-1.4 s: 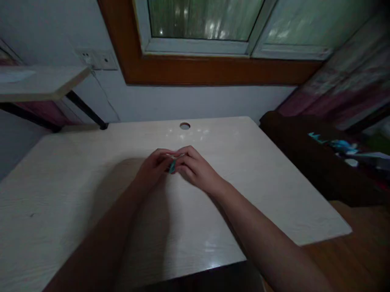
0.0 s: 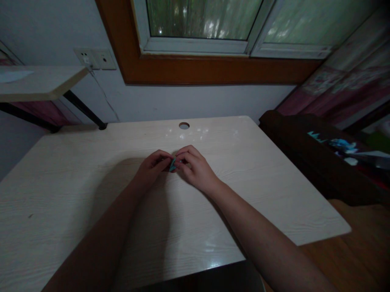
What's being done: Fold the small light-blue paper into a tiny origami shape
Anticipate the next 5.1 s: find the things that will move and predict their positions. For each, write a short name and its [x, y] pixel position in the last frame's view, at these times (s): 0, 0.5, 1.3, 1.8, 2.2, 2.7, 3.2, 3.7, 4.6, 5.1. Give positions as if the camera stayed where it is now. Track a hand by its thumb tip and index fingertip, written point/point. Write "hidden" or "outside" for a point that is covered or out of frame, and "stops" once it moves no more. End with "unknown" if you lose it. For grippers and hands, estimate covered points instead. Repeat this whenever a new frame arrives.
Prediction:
left hand: [171, 160]/[172, 160] [174, 168]/[174, 159] [174, 165]/[174, 162] [172, 161]/[170, 161] stops

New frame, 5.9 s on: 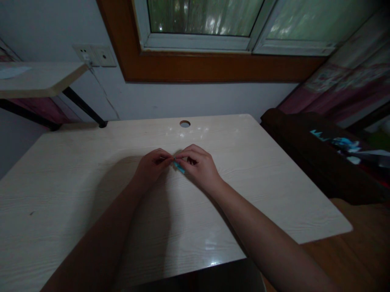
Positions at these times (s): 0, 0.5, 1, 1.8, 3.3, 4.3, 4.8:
small light-blue origami paper: [179, 167] [179, 166] [177, 165] [177, 165] [172, 157] stops
left hand: [174, 159]/[172, 160] [174, 159]/[172, 161] [173, 160]/[172, 161] [172, 159]/[172, 160] [165, 152]/[165, 153] [170, 157]/[168, 155] [169, 156]/[168, 158]

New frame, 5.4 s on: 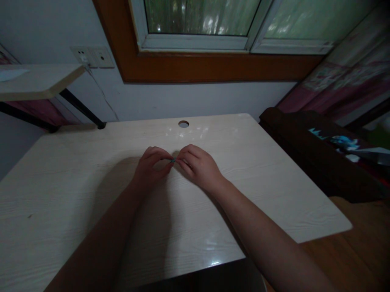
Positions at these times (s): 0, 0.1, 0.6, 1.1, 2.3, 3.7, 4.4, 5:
left hand: [172, 163]/[173, 160] [172, 162]/[172, 159] [169, 159]/[168, 157] [161, 154]/[157, 148] [166, 155]/[160, 145] [169, 157]/[167, 152] stops
right hand: [178, 161]/[177, 161] [178, 161]/[177, 161] [182, 160]/[178, 160] [183, 161]/[178, 161] [174, 170]/[170, 165] [177, 160]/[172, 159] [175, 160]/[177, 160] [174, 162]/[177, 161]

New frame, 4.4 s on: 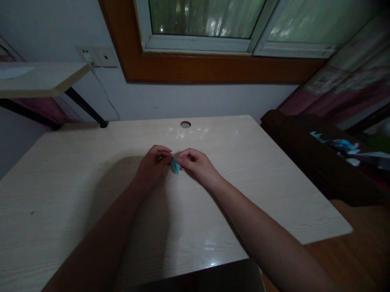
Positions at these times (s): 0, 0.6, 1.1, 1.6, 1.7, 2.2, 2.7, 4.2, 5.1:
small light-blue origami paper: [175, 165] [174, 167] [175, 167] [176, 167] [176, 168] [175, 167] [175, 165] [178, 157] [176, 158]
left hand: [172, 157]/[169, 152] [173, 158]/[170, 154] [174, 158]/[171, 154] [175, 158]/[171, 154] [176, 159]/[171, 154] [173, 157]/[170, 154] [172, 155]/[173, 154] [178, 161]/[175, 159] [176, 161]/[174, 162]
right hand: [177, 160]/[179, 160] [176, 162]/[179, 161] [176, 161]/[180, 161] [177, 160]/[179, 160] [176, 160]/[180, 160] [176, 161]/[178, 161] [177, 161]/[179, 158] [181, 154]/[185, 152] [179, 157]/[180, 158]

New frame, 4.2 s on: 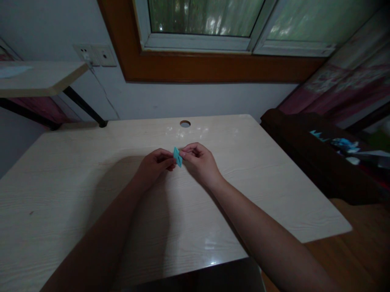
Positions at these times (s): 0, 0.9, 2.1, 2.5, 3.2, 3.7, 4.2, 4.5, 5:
left hand: [177, 160]/[175, 158] [176, 160]/[173, 162] [174, 155]/[173, 161] [176, 157]/[174, 160] [169, 154]/[174, 153] [178, 158]/[176, 163] [175, 157]/[175, 152] [170, 152]/[175, 154] [173, 155]/[175, 157]
right hand: [181, 153]/[184, 151] [179, 156]/[180, 158] [178, 157]/[176, 160] [181, 152]/[180, 157] [183, 152]/[182, 157] [186, 148]/[184, 153] stops

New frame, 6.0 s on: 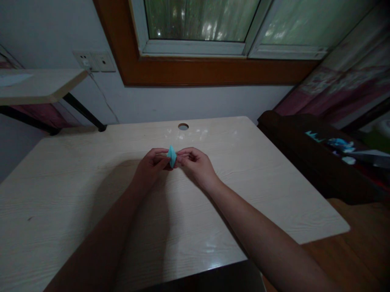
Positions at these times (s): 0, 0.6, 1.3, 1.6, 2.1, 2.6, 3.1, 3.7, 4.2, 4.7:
left hand: [171, 158]/[169, 152] [172, 161]/[170, 154] [172, 161]/[168, 154] [169, 159]/[169, 155] [172, 162]/[169, 161] [172, 162]/[168, 162] [173, 162]/[168, 161] [174, 164]/[170, 166] [175, 165]/[174, 167] [177, 165]/[177, 171]

